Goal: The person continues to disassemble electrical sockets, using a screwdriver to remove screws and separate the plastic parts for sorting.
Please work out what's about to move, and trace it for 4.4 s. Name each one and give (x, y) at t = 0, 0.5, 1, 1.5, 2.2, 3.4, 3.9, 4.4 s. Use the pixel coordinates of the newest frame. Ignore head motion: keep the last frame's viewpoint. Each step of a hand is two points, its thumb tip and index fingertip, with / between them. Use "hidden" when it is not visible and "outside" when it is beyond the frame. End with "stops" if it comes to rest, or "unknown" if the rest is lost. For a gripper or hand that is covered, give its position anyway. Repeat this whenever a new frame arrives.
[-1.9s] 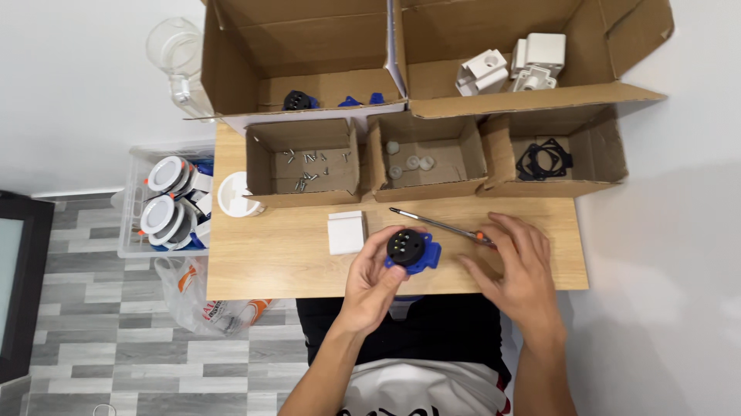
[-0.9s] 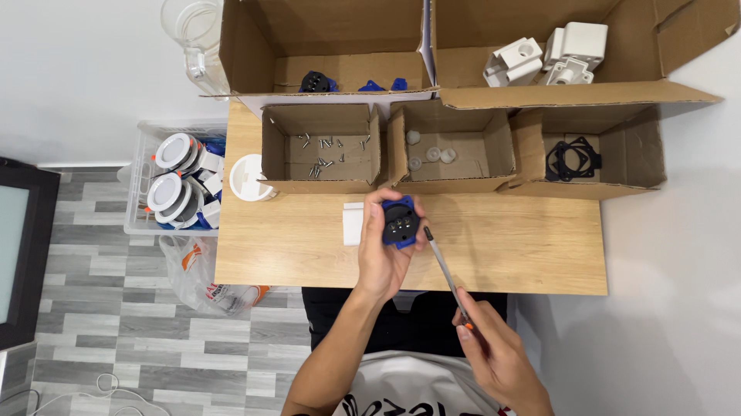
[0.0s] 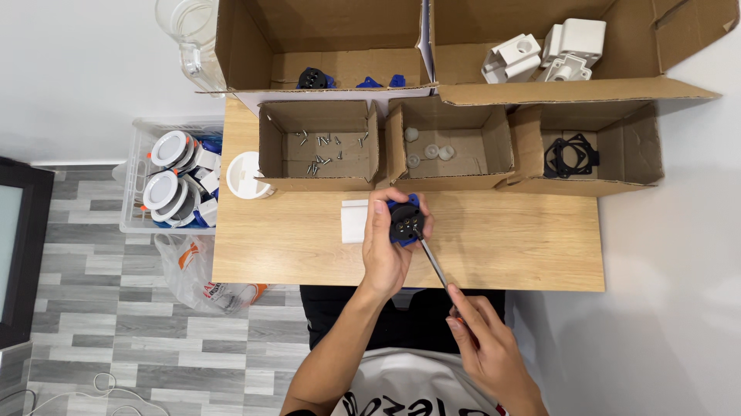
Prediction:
orange-handled screwdriver: (449, 291) (430, 300) (436, 289) (433, 293) (435, 292) (431, 301) (436, 293) (432, 300)
right hand: (455, 323)/(452, 289) (449, 334)/(434, 294) (439, 321)/(437, 288) (440, 326)/(438, 288) (435, 318)/(435, 285) (432, 329)/(433, 295) (437, 323)/(438, 291) (435, 335)/(434, 295)

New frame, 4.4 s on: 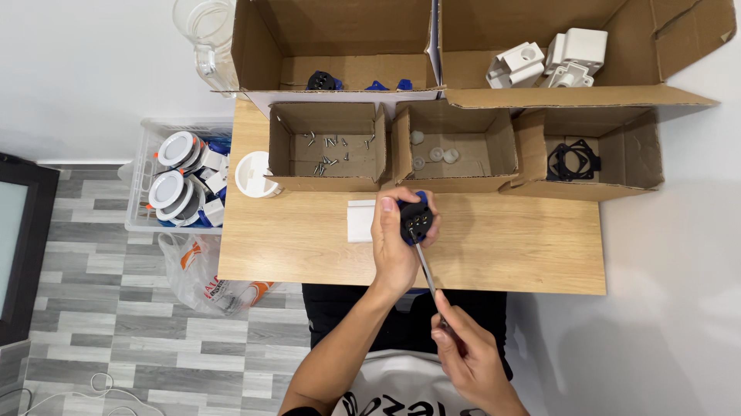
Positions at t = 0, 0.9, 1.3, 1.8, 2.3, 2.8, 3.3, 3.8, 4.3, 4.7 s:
blue and black socket with flip lid: (416, 218) (371, 205) (382, 212) (391, 229) (403, 227) (410, 244) (427, 255) (421, 260) (427, 280) (429, 285)
orange-handled screwdriver: (437, 300) (468, 272) (460, 250) stops
left hand: (389, 201)/(414, 204) (345, 207)/(368, 180) (384, 234)/(374, 189) (410, 259)/(398, 202) (366, 211)/(420, 188) (383, 214)/(434, 219) (396, 231)/(441, 226) (385, 232)/(424, 234) (398, 250)/(431, 256) (403, 256)/(430, 266)
right hand: (439, 335)/(438, 295) (470, 288)/(473, 273) (461, 265)/(463, 250) (455, 263)/(455, 247) (458, 271)/(462, 248) (459, 260)/(471, 222) (425, 273)/(438, 227) (420, 289)/(428, 244) (449, 262)/(452, 284) (456, 238)/(461, 283)

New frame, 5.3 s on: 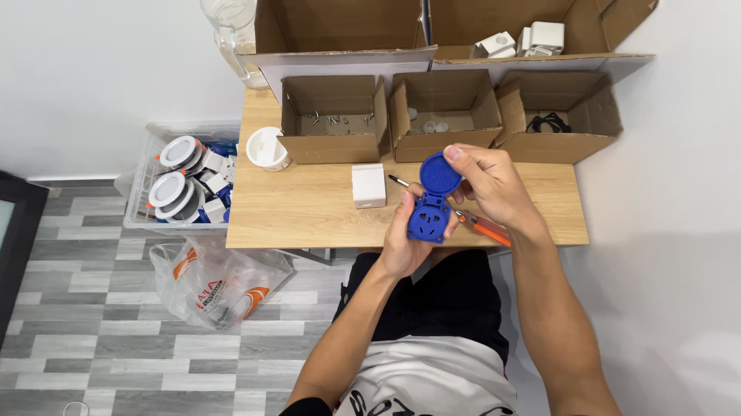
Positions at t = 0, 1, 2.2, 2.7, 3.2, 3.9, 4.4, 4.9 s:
left hand: (406, 193)/(428, 200) (411, 192)/(434, 199) (406, 188)/(434, 190) (410, 186)/(446, 185) (408, 185)/(447, 183) (393, 189)/(437, 180) (404, 195)/(421, 181) (425, 229)/(418, 176)
right hand: (447, 148)/(445, 188) (454, 144)/(452, 184) (448, 144)/(457, 184) (450, 145)/(459, 182) (436, 192)/(443, 183) (426, 222)/(429, 195) (427, 214)/(435, 207) (439, 209)/(439, 223)

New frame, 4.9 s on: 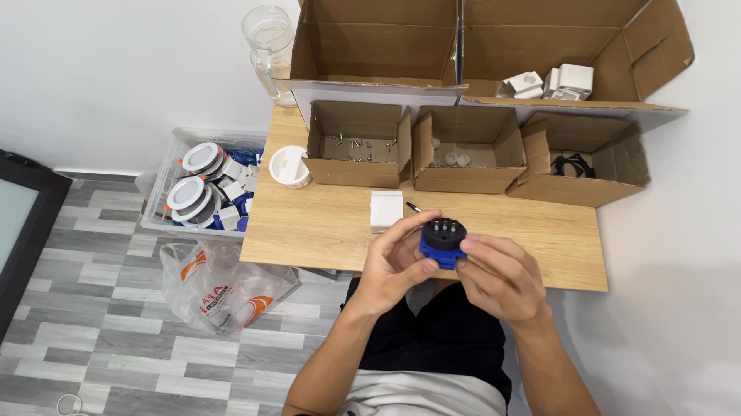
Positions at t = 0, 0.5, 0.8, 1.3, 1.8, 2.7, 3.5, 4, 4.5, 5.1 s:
blue and black socket with flip lid: (443, 243) (446, 235) (447, 232) (452, 224) (454, 227) (358, 23) hidden hidden hidden hidden
white plastic socket housing: (387, 210) (387, 210) (387, 210) (387, 210) (387, 210) (387, 210) (387, 210) (380, 216) (423, 253) (438, 262)
left hand: (440, 266)/(437, 211) (453, 272)/(439, 210) (450, 263)/(445, 213) (436, 240)/(436, 197) (457, 257)/(446, 199) (374, 41)/outside (414, 165)/(407, 149) (396, 240)/(380, 197) (431, 288)/(417, 234) (426, 276)/(429, 233)
right hand: (455, 246)/(455, 261) (457, 260)/(477, 211) (451, 251)/(470, 208) (450, 232)/(466, 227) (456, 230)/(467, 247) (393, 279)/(401, 275) (413, 289)/(416, 284) (421, 274)/(426, 269) (426, 275)/(441, 228) (438, 295)/(446, 243)

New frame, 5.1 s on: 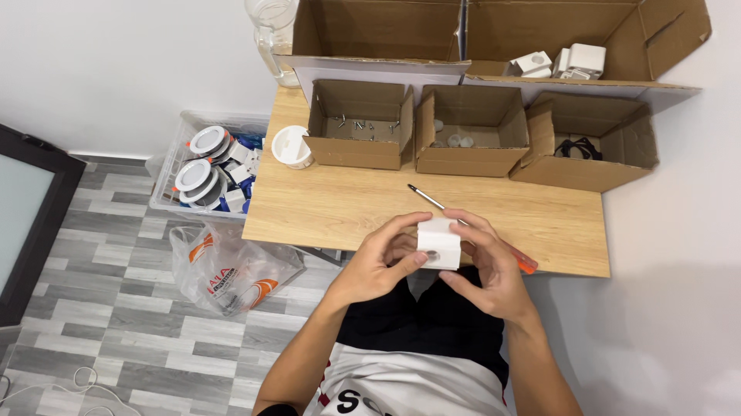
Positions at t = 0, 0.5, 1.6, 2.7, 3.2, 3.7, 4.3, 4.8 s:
white plastic socket housing: (439, 244) (444, 242) (451, 239) (461, 239) (457, 239) (456, 252) (458, 252) (466, 264)
left hand: (427, 258)/(431, 214) (437, 278)/(433, 213) (456, 270)/(444, 233) (448, 266)/(446, 231) (439, 266)/(438, 240) (441, 279)/(437, 242) (445, 275)/(438, 223) (454, 285)/(453, 238)
right hand: (438, 276)/(447, 225) (444, 262)/(457, 212) (467, 264)/(473, 216) (444, 272)/(487, 224) (486, 254)/(476, 217) (480, 269)/(479, 220) (473, 282)/(480, 249) (452, 301)/(484, 228)

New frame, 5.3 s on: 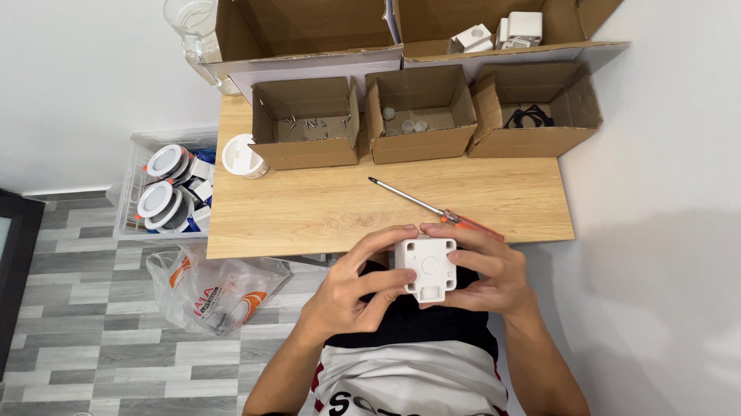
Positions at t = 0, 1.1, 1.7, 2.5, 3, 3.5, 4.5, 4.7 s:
white plastic socket housing: (427, 269) (421, 282) (418, 283) (415, 281) (407, 276) (391, 254) outside (424, 11)
left hand: (409, 284)/(418, 277) (400, 293)/(413, 304) (396, 291)/(412, 304) (375, 285)/(407, 300) (375, 282)/(400, 293) (384, 276)/(383, 272) (390, 294)/(385, 287) (382, 285)/(380, 279)
right hand: (418, 301)/(447, 259) (422, 313)/(444, 279) (418, 305)/(436, 280) (426, 302)/(438, 274) (412, 301)/(427, 264) (392, 307)/(389, 232) (442, 21)/outside (439, 34)/(438, 16)

